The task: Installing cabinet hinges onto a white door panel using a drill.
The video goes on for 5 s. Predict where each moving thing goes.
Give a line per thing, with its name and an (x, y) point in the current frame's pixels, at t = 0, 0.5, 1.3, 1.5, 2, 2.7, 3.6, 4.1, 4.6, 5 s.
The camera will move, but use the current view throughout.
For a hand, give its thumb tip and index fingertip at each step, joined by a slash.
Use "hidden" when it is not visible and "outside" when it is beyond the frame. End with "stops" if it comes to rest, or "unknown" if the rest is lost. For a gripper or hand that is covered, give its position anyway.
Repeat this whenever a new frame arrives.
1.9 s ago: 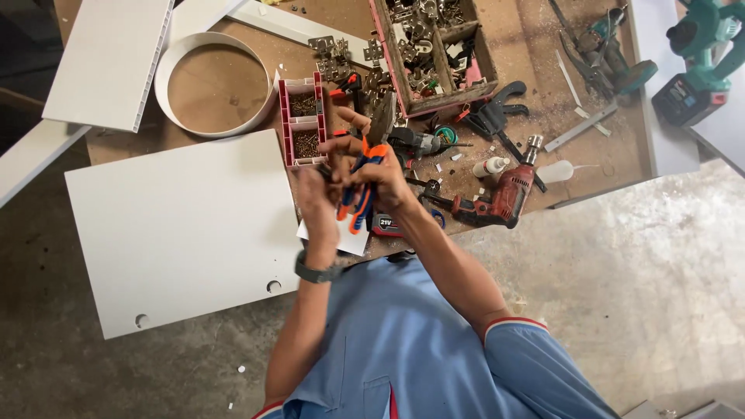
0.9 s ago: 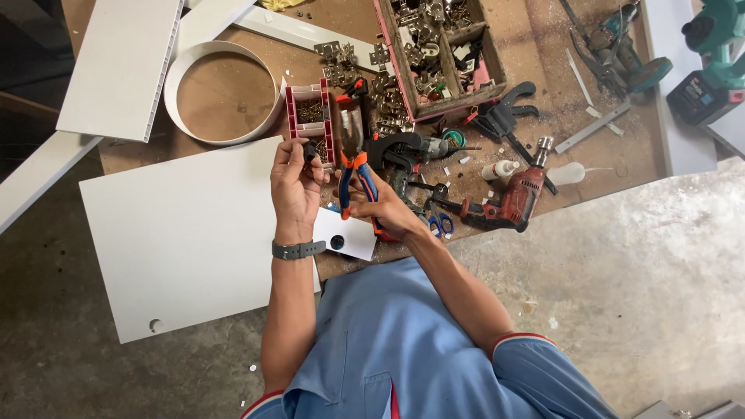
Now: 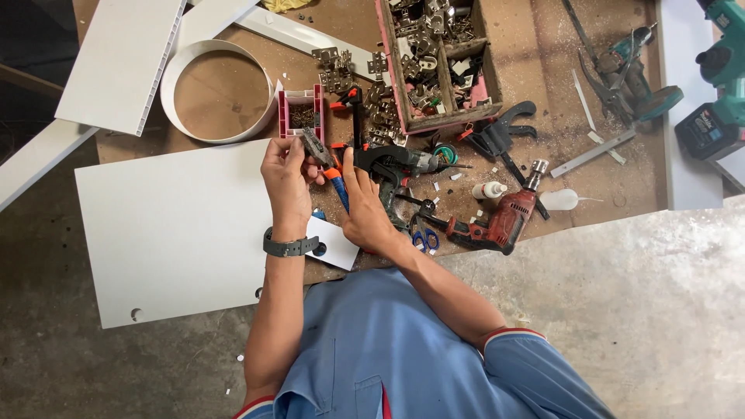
pliers with orange and blue handles: (334, 177) (342, 167) (341, 172) (352, 160) (351, 169) (338, 172) (335, 171) (336, 175) (351, 163) (351, 178)
small black plastic piece: (302, 145) (304, 140) (300, 148) (304, 150) (297, 147) (313, 148) (297, 154) (296, 159) (301, 166) (297, 169)
left hand: (298, 139)/(302, 147) (302, 139)/(301, 140) (295, 146)/(294, 149) (294, 145)/(298, 139) (304, 153)/(298, 139) (315, 152)/(310, 143) (293, 160)/(301, 157) (292, 165)/(297, 161) (290, 169)/(300, 158) (289, 176)/(287, 158)
right hand: (350, 215)/(352, 151) (367, 192)/(354, 139) (364, 190)/(350, 155) (362, 200)/(352, 168) (360, 205)/(343, 174) (351, 210)/(343, 153) (358, 203)/(346, 148) (357, 204)/(340, 154) (355, 201)/(342, 167) (370, 214)/(351, 196)

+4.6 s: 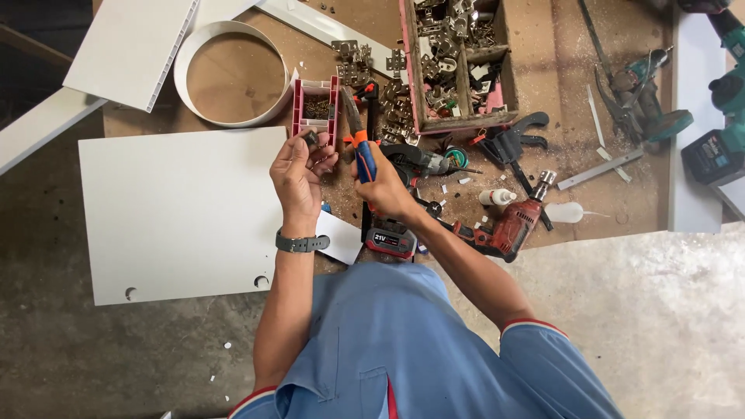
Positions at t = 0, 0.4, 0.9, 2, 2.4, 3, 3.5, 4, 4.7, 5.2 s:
pliers with orange and blue handles: (362, 144) (360, 159) (346, 152) (341, 164) (337, 167) (358, 172) (317, 242) (290, 267) (278, 263) (251, 238)
small black plastic piece: (311, 139) (305, 141) (300, 144) (295, 157) (295, 162) (284, 205) (166, 335) (160, 275) (169, 271) (178, 274)
left hand: (299, 140)/(311, 130) (297, 147)/(297, 128) (301, 147)/(305, 139) (301, 161)/(301, 147) (303, 168)/(301, 154) (273, 210)/(283, 201) (171, 336)/(169, 334) (154, 270)/(156, 276) (172, 266)/(169, 271) (185, 271)/(179, 269)
right hand: (360, 184)/(353, 147) (372, 199)/(356, 178) (377, 185)/(366, 122) (363, 179)/(344, 138) (362, 181)/(340, 143) (366, 203)/(346, 173) (325, 268)/(311, 243) (289, 296)/(286, 265) (276, 292)/(278, 263) (259, 253)/(249, 224)

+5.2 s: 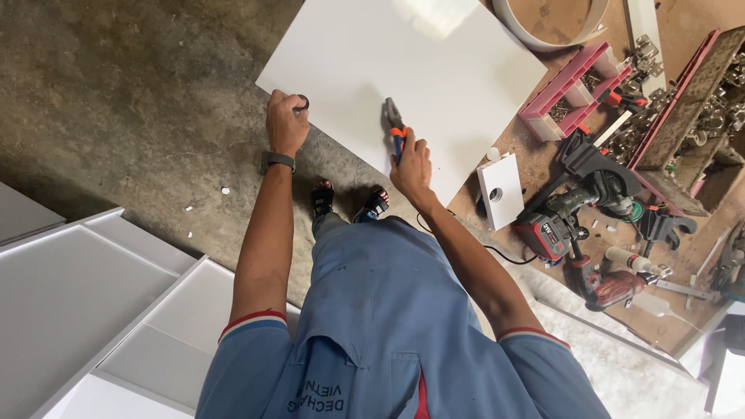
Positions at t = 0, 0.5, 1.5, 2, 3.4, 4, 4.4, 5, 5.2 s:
pliers with orange and blue handles: (399, 137) (336, 106) (313, 93) hidden (332, 83) (341, 83) (355, 97) (468, 157) (542, 200)
left hand: (306, 110)/(304, 103) (293, 104)/(285, 93) (291, 85)/(293, 94) (296, 87)/(299, 97) (302, 91)/(303, 103) (300, 88)/(304, 101) (311, 87)/(312, 99) (281, 101)/(277, 91) (254, 107)/(255, 97)
right hand: (394, 156)/(410, 125) (356, 125)/(334, 91) (333, 110)/(335, 102) (329, 119)/(330, 102) (330, 115)/(328, 103) (330, 116)/(332, 106) (341, 118)/(341, 104) (448, 203)/(450, 181) (504, 229)/(514, 211)

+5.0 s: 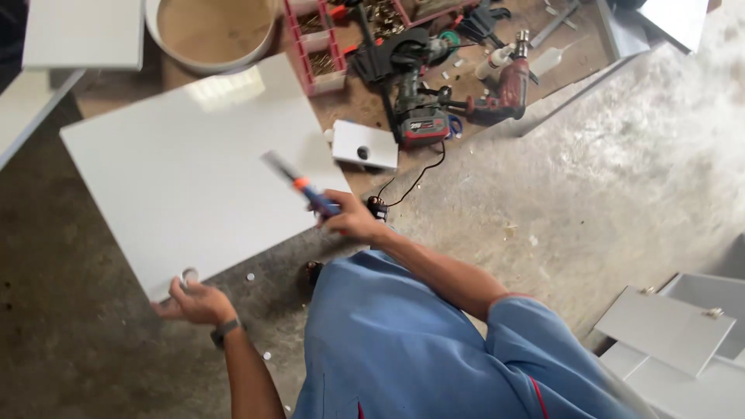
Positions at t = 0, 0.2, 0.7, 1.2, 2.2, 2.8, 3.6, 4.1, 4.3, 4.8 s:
pliers with orange and blue handles: (305, 187) (389, 148) (532, 48) (476, 7) (492, 56) (430, 61) (407, 50) (407, 54) (406, 53) (418, 54)
small black plastic piece: hidden hidden hidden hidden (450, 41) (394, 51) (398, 5) stops
left hand: (186, 283)/(177, 281) (175, 306)/(170, 299) (245, 284)/(260, 281) (320, 287)/(325, 286) (444, 47)/(449, 19) (392, 44)/(399, 52) (392, 7)/outside (396, 10)/outside (395, 15)/outside (394, 10)/(394, 0)
right hand: (330, 228)/(316, 213) (392, 194)/(381, 176) (507, 65)/(518, 49) (471, 16)/(465, 7) (500, 111)/(464, 46) (426, 96)/(428, 57) (397, 85)/(418, 30) (394, 91)/(420, 31) (404, 102)/(425, 29) (412, 104)/(443, 30)

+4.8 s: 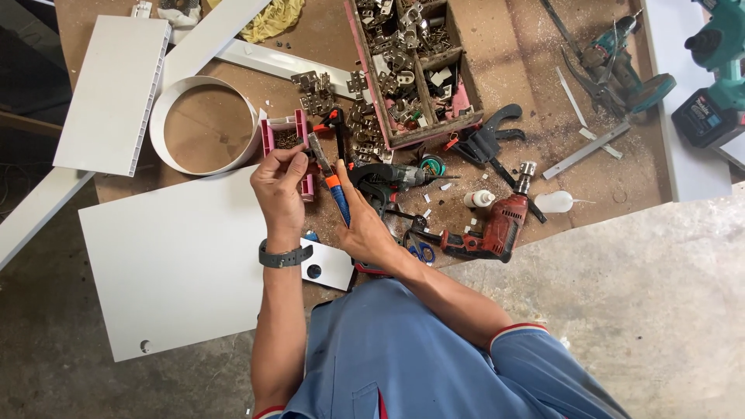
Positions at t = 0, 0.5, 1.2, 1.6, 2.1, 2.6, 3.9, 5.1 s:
pliers with orange and blue handles: (333, 184) (333, 184) (328, 178) (320, 174) (329, 170) (338, 133) (330, 155) (329, 149)
small black plastic piece: (307, 151) (311, 151) (294, 149) (282, 144) (294, 141) (291, 129) (290, 124) (272, 141)
left hand: (301, 155)/(300, 148) (304, 154)/(304, 148) (289, 161)/(289, 148) (286, 158)/(281, 145) (288, 147)/(287, 133) (291, 134)/(287, 120) (295, 127)/(293, 123) (285, 141)/(282, 132)
right hand: (344, 225)/(348, 159) (341, 226)/(352, 157) (343, 215)/(339, 151) (339, 205)/(333, 154) (337, 199)/(333, 167) (353, 176)/(336, 151) (340, 199)/(324, 171) (366, 178)/(339, 125)

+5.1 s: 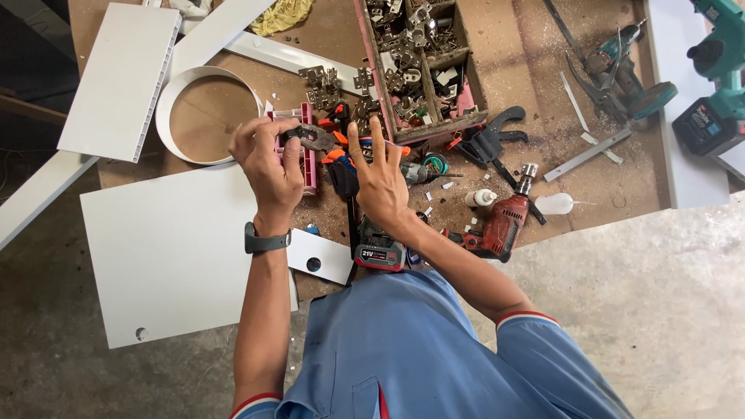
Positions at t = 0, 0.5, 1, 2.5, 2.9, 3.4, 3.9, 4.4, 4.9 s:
pliers with orange and blue handles: (341, 149) (340, 157) (334, 151) (378, 147) (348, 153) (303, 200) (301, 213) (325, 214) (360, 187)
small black plastic piece: (287, 136) (300, 132) (304, 128) (345, 114) (310, 129) (259, 199) (263, 205) (245, 245) (202, 360)
left hand: (300, 136)/(297, 128) (308, 137)/(291, 131) (309, 134)/(299, 129) (344, 115)/(346, 110) (310, 134)/(311, 129) (262, 202)/(256, 196) (256, 209)/(259, 203) (232, 247)/(247, 245) (191, 365)/(201, 360)
right hand: (376, 180)/(353, 125) (345, 196)/(334, 161) (353, 190)/(346, 130) (373, 173)/(395, 136) (359, 181)/(359, 142) (324, 216)/(312, 192) (325, 243)/(320, 229) (334, 247)/(323, 245) (368, 199)/(362, 194)

